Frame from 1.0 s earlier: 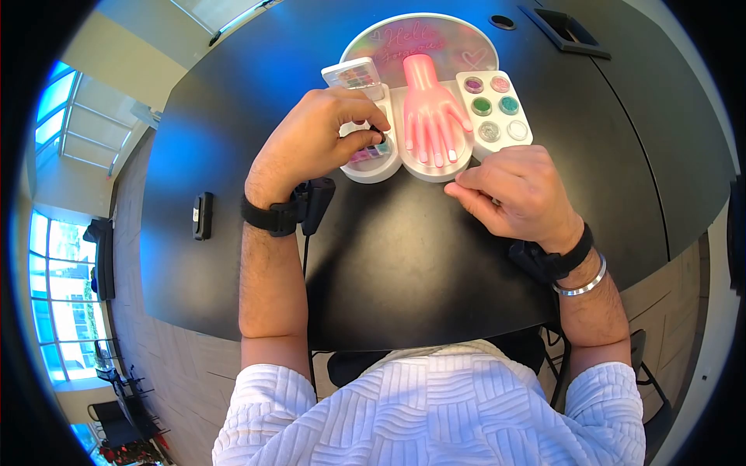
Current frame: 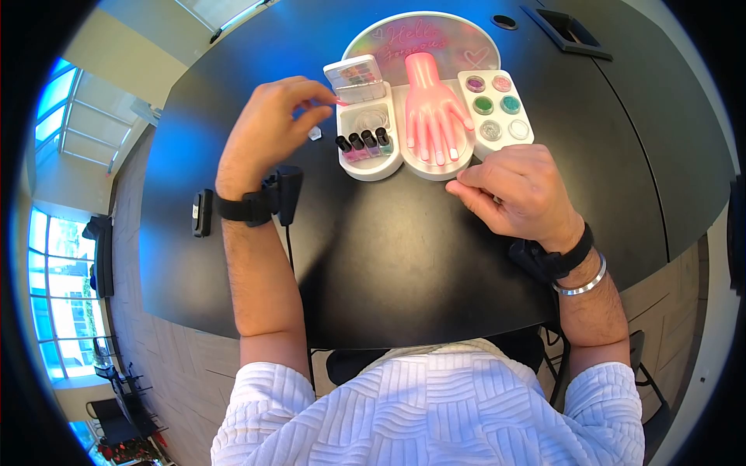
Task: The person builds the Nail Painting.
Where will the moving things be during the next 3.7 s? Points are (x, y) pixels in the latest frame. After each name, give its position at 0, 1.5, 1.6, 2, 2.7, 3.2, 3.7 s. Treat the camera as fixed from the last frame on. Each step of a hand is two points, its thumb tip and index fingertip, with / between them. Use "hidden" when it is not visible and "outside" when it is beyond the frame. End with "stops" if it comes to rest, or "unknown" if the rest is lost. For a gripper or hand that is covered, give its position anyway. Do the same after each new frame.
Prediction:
pink nail polish bottle: (346, 149) (346, 149) (346, 149) (346, 149) (377, 156) (353, 157) (348, 155)
left hand: (325, 111)/(329, 96) (359, 147)/(357, 136) (359, 146)/(355, 136) (349, 139)/(349, 131) (373, 166)/(385, 149) (345, 154)/(350, 142) (348, 137)/(344, 128)

